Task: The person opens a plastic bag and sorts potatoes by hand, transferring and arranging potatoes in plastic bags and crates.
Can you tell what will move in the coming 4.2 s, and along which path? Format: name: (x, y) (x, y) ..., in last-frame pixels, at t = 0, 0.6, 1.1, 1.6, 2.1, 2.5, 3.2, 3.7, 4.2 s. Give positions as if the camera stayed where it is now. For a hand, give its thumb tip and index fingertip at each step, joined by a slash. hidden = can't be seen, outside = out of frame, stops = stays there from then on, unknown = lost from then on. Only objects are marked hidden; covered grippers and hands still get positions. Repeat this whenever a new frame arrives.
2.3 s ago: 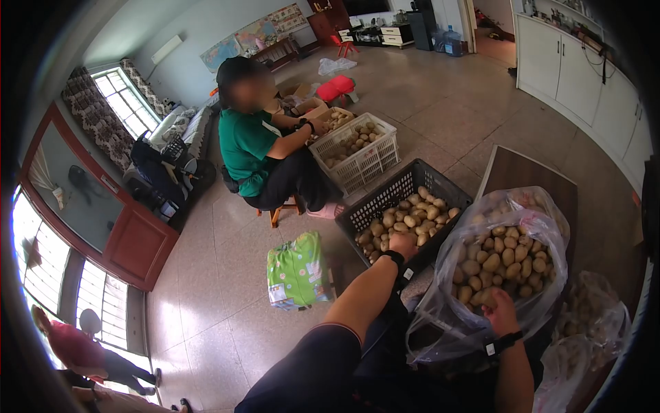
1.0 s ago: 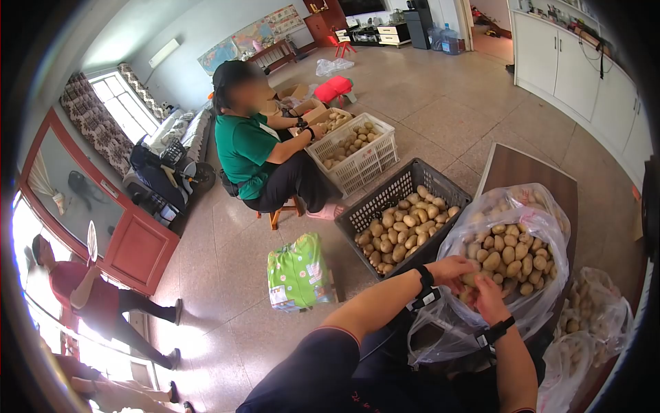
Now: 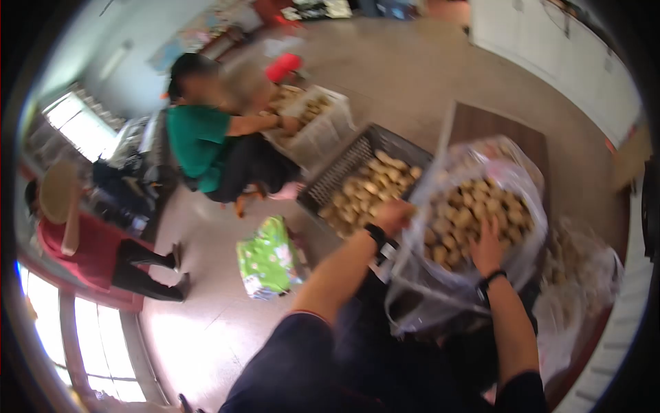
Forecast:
small yellow-brown potato: (409, 211) (376, 205) hidden hidden hidden hidden hidden hidden hidden
small yellow-brown potato: hidden (484, 236) (482, 246) (474, 244) (445, 237) (435, 229) (411, 215) (393, 209) hidden
left hand: (411, 216)/(412, 208) (373, 202)/(372, 199) (370, 208)/(365, 207) (376, 200)/(375, 195) (442, 225)/(440, 227) (435, 223)/(435, 224) (414, 209)/(413, 208) (397, 206)/(395, 203) (377, 213)/(375, 209)
right hand: (475, 239)/(485, 218) (478, 242)/(485, 233) (480, 246)/(484, 239) (480, 244)/(476, 237) (453, 233)/(447, 238) (447, 237)/(443, 238) (449, 264)/(455, 252) (453, 268)/(457, 261) (457, 260)/(463, 250)

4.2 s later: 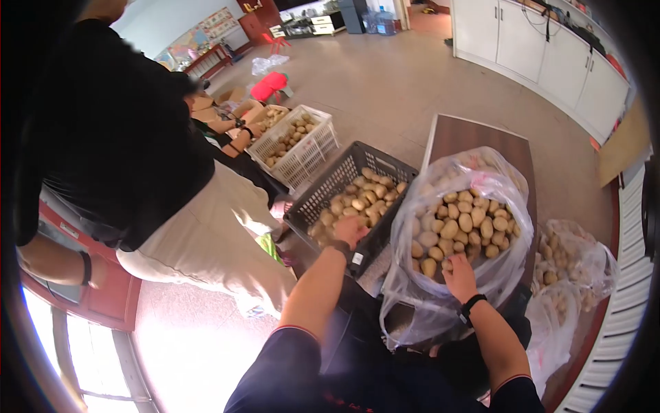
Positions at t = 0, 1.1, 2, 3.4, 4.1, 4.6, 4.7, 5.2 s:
small yellow-brown potato: (448, 264) (439, 250) (396, 225) (373, 222) stops
left hand: (364, 230)/(362, 225) (398, 220)/(398, 223) (391, 218)/(393, 218) (370, 220)/(371, 218) stops
right hand: (446, 270)/(451, 260) (441, 249)/(439, 245) (426, 283)/(423, 268) (441, 285)/(443, 271) stops

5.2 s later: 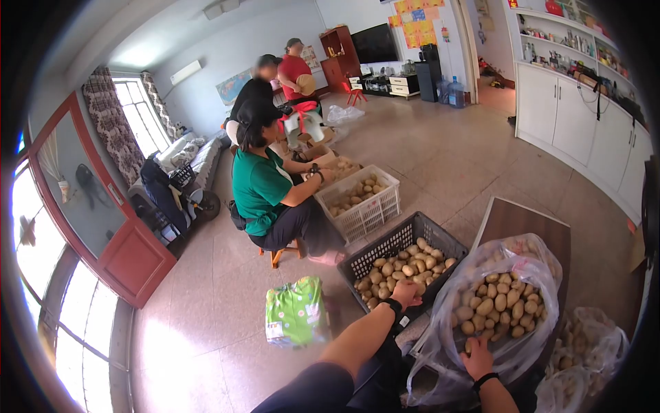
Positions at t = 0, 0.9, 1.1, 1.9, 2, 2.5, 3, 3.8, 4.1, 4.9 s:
left hand: (419, 285)/(420, 284) (419, 286)/(421, 286) (420, 286)/(421, 286) (419, 287)/(420, 286) (419, 287)/(420, 286) (420, 287)/(419, 286) (413, 283)/(413, 283) (399, 276)/(392, 271) (401, 277)/(394, 271) (391, 218)/(377, 213)

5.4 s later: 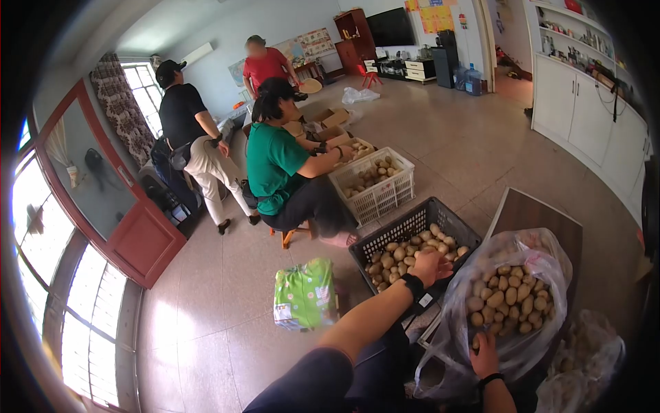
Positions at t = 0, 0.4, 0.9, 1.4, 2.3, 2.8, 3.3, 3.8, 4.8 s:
left hand: (441, 253)/(442, 251) (424, 266)/(424, 264) (423, 269)/(423, 266) (422, 269)/(417, 262) (443, 277)/(436, 268) (439, 274)/(431, 266) (444, 271)/(441, 263) (432, 271)/(425, 262) (433, 269)/(428, 263)

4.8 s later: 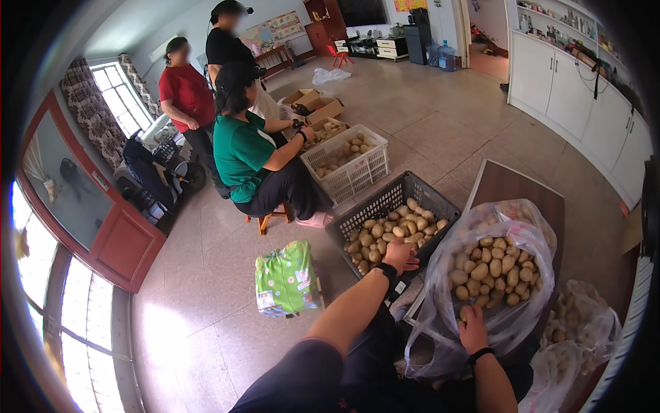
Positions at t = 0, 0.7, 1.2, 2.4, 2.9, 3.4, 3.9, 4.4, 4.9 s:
black plastic crate of potatoes: (394, 229) (394, 229) (394, 229) (394, 229) (394, 229) (392, 231) (393, 230) (401, 218) (408, 200)
left hand: (413, 244)/(407, 238) (414, 245)/(409, 240) (413, 245)/(411, 243) (417, 297)/(408, 300) (390, 228)/(390, 235) (363, 266)/(365, 273) (362, 275)/(364, 275) (365, 272)/(366, 271) (385, 231)/(388, 235)

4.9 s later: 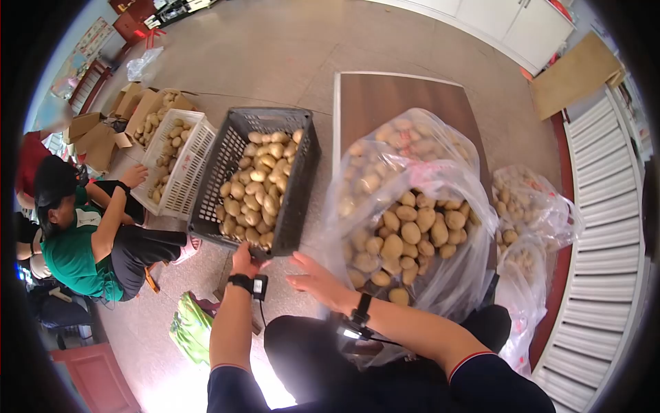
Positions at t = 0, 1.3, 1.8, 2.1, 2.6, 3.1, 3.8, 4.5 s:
low brown wooden table: (409, 181) (415, 186) (414, 183) (410, 173) (406, 164) stops
open clear plastic bag of potatoes: (409, 237) (410, 232) (410, 227) (406, 211) (402, 195) stops
left hand: (250, 241)/(257, 241) (346, 311)/(327, 316) (348, 300)/(329, 311) (347, 285)/(335, 283) (339, 264)/(326, 276) (332, 251)/(314, 259) (345, 257)/(324, 262) (392, 332)/(389, 331)
right hand: (296, 279)/(298, 255) (444, 303)/(432, 301) (443, 297)/(434, 298) (439, 284)/(431, 286) (436, 272)/(427, 274) (431, 271)/(422, 273) (436, 266)/(426, 269) (496, 321)/(493, 303)

